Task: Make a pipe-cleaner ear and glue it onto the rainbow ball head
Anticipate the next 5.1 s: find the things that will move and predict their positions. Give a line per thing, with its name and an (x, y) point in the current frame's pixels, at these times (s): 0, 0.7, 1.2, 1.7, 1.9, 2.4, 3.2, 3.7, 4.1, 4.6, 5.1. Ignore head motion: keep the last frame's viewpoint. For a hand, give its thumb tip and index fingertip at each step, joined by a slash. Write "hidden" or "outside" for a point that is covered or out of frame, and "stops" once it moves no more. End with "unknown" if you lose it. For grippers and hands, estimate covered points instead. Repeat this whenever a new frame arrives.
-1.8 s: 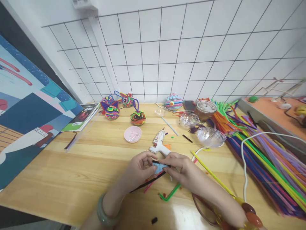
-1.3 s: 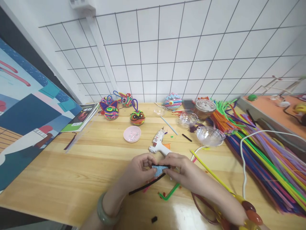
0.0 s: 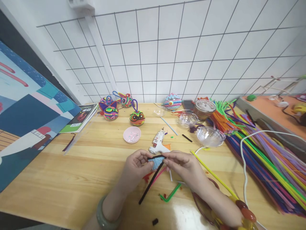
left hand: (155, 162)/(152, 159) (155, 162)/(152, 159) (157, 163)/(153, 159) (157, 164)/(153, 160) (159, 165)/(155, 161) (161, 167)/(157, 160) (161, 167)/(159, 162) (158, 163)/(154, 159) (159, 163)/(155, 159) (160, 164)/(156, 159) (161, 165)/(156, 161)
right hand: (164, 161)/(159, 156) (163, 161)/(159, 155) (164, 161)/(158, 157) (164, 160)/(158, 156) (163, 161)/(157, 160) (164, 162)/(158, 163) (162, 164)/(157, 158) (163, 161)/(158, 154) stops

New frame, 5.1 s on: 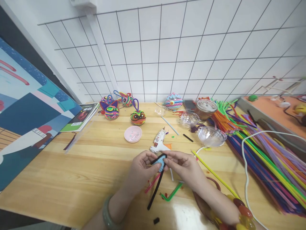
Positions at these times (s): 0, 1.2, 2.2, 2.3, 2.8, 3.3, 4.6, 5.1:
left hand: (163, 164)/(158, 160) (164, 165)/(160, 158) (156, 156)/(160, 156) (156, 156)/(160, 156) (157, 156)/(161, 157) (157, 157)/(161, 156) (156, 156)/(166, 158) (155, 156)/(164, 159)
right hand: (164, 161)/(160, 154) (165, 159)/(161, 152) (165, 158)/(162, 152) (165, 159)/(162, 152) (165, 157)/(162, 147) (165, 158)/(162, 150) stops

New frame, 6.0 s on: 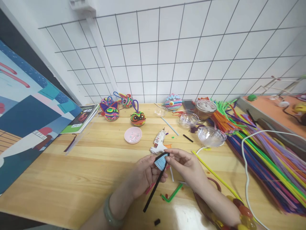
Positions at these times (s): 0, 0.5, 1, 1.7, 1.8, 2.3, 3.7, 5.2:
light-blue pipe-cleaner ear with black pipe-cleaner trim: (162, 162) (162, 162) (161, 161) (161, 161) (161, 161) (162, 161) (159, 162) (159, 171)
left hand: (156, 157)/(164, 160) (156, 157)/(164, 158) (156, 156)/(164, 158) (156, 156)/(166, 158) (156, 155)/(165, 157) (157, 157)/(161, 160) (158, 158)/(160, 163) (159, 159)/(161, 168)
right hand: (166, 158)/(164, 152) (167, 158)/(164, 150) (166, 158)/(164, 150) (167, 158)/(164, 149) (167, 158)/(164, 149) (166, 158)/(164, 150) (163, 161)/(160, 154) (159, 169)/(161, 174)

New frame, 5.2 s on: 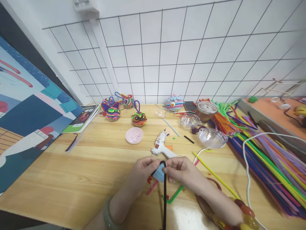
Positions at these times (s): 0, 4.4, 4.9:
light-blue pipe-cleaner ear with black pipe-cleaner trim: (160, 172) (161, 154) (172, 137)
left hand: (161, 160)/(163, 169) (164, 139)/(161, 145) (177, 124)/(173, 129)
right hand: (161, 169)/(163, 174) (197, 140)/(193, 127) (176, 132)/(174, 138)

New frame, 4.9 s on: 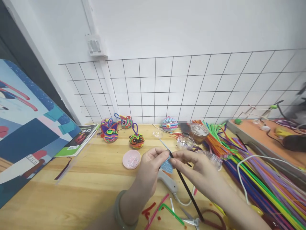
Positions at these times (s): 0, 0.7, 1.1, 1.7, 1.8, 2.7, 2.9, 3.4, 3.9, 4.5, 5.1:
light-blue pipe-cleaner ear with black pipe-cleaner trim: (168, 165) (169, 157) (154, 147) (147, 143) (146, 142) (146, 141) (147, 140) (144, 138) (145, 138) (145, 138) (147, 140)
white hot glue gun: (164, 178) (164, 178) (164, 178) (158, 169) (159, 165) (182, 142) (179, 144) (174, 144) (173, 145) (173, 145) (176, 145)
left hand: (171, 151)/(168, 156) (171, 152)/(172, 154) (156, 141)/(155, 143) (150, 136)/(148, 138) (148, 135)/(147, 137) (149, 136)/(146, 137) (150, 135)/(146, 137) (150, 137)/(149, 137) stops
right hand: (172, 159)/(171, 165) (173, 155)/(174, 162) (174, 157)/(172, 160) (169, 178)/(165, 172) (172, 174)/(168, 167) (180, 157)/(172, 156) (179, 158)/(174, 159) (178, 159)/(176, 162) stops

